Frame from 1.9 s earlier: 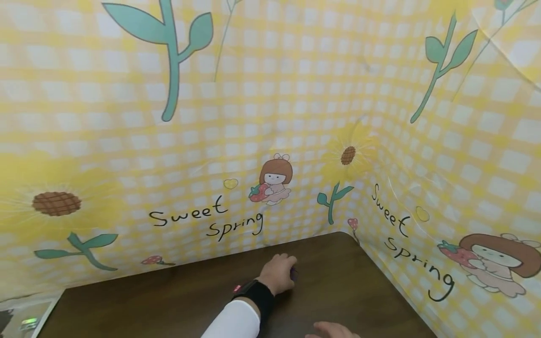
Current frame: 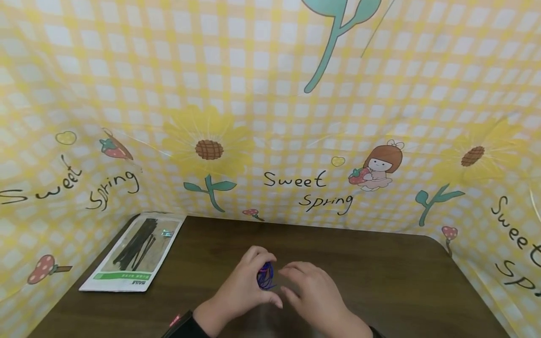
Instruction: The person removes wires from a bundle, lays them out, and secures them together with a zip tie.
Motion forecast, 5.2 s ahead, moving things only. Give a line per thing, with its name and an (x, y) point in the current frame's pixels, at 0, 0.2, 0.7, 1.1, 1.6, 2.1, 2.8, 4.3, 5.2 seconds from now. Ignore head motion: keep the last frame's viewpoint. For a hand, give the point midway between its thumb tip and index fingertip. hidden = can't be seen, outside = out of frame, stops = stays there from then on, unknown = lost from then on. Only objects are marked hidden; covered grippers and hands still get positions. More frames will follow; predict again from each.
coiled bundle of colored wires: (265, 276) (267, 277) (270, 279) (271, 282) (272, 284) (274, 287) (273, 291) (275, 301) (272, 292)
left hand: (272, 280) (274, 281) (278, 280) (277, 276) (275, 275) (276, 283) (278, 294) (279, 306) (273, 292)
right hand: (271, 281) (269, 285) (268, 291) (268, 290) (269, 288) (277, 284) (298, 272) (295, 277) (309, 273)

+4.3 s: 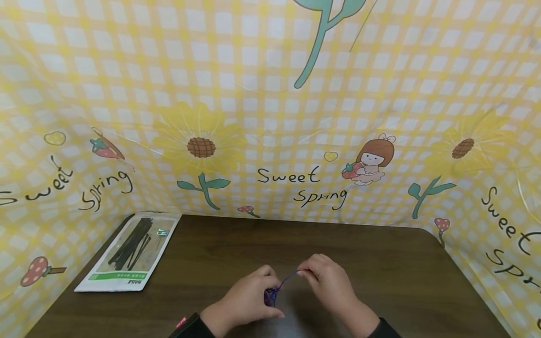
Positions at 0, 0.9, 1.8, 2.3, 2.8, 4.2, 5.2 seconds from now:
coiled bundle of colored wires: (270, 296) (267, 288) (261, 283) (258, 284) (255, 287) (246, 288) (241, 291)
blue wire: (288, 277) (294, 273) (296, 274) (302, 274) stops
left hand: (275, 301) (268, 288) (261, 277) (262, 284) (256, 289) (253, 286) (246, 291)
right hand: (289, 272) (303, 268) (316, 269) (324, 267) (323, 266) (332, 261) (340, 258)

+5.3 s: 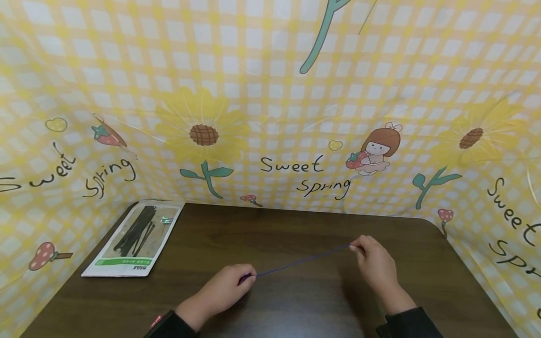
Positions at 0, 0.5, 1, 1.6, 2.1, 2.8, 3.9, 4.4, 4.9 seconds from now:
coiled bundle of colored wires: (244, 279) (243, 282) (235, 279) hidden hidden hidden (200, 284) (220, 278) (220, 278)
blue wire: (303, 260) (303, 261) (301, 259) (289, 260) (281, 260) (282, 259) (271, 261) (279, 256) (290, 255)
left hand: (248, 279) (248, 283) (242, 277) (226, 275) (218, 272) (217, 270) (204, 261) (209, 253) (221, 254)
right hand: (342, 248) (343, 248) (345, 247) (333, 251) (327, 252) (330, 252) (321, 260) (330, 259) (342, 258)

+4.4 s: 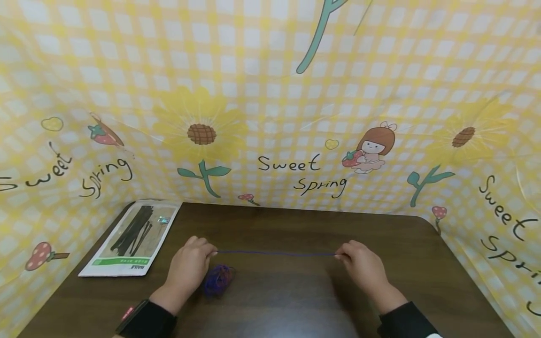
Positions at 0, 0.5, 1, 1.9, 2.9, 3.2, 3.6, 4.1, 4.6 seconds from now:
blue wire: (276, 253) (288, 253) (304, 260) (316, 275) (313, 275) (309, 271) (303, 271) (298, 270) (297, 273)
left hand: (208, 252) (219, 253) (236, 263) (251, 278) (248, 274) (245, 271) (241, 266) (235, 265) (233, 263)
right hand: (327, 257) (339, 255) (358, 256) (367, 271) (359, 274) (355, 271) (350, 271) (343, 268) (342, 268)

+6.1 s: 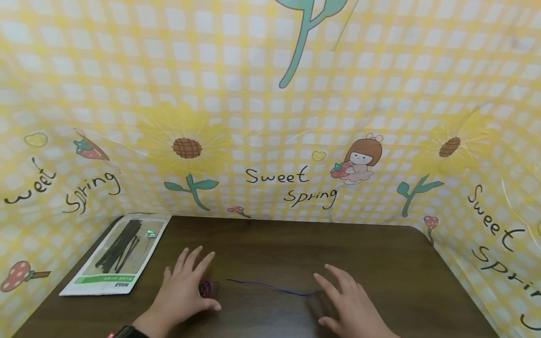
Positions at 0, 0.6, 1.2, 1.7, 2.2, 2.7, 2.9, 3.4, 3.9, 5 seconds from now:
coiled bundle of colored wires: (208, 289) (208, 289) (203, 291) (195, 287) (198, 282) (219, 280) (228, 283) (252, 303) (258, 305) (249, 303)
left hand: (211, 277) (209, 286) (207, 293) (195, 289) (196, 282) (221, 269) (230, 272) (256, 300) (270, 307) (257, 299)
right hand: (307, 296) (300, 309) (303, 307) (304, 305) (303, 306) (296, 301) (287, 299) (258, 302) (257, 308) (281, 284)

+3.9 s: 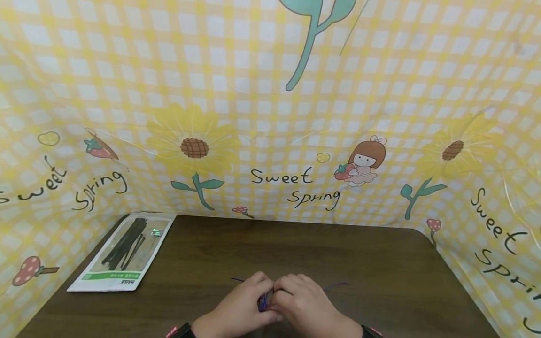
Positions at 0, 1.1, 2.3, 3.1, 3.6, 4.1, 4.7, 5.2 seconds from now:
coiled bundle of colored wires: (265, 300) (255, 299) hidden hidden hidden hidden hidden (198, 292)
red wire: hidden (283, 285) (288, 276) (279, 276) (261, 279) (252, 281) (249, 283) (253, 278)
left hand: (274, 305) (261, 297) (242, 295) (226, 292) (209, 287) (201, 287) (199, 285) (203, 275)
right hand: (262, 306) (285, 282) (318, 263) (315, 268) (296, 275) (287, 280) (284, 283) (289, 281)

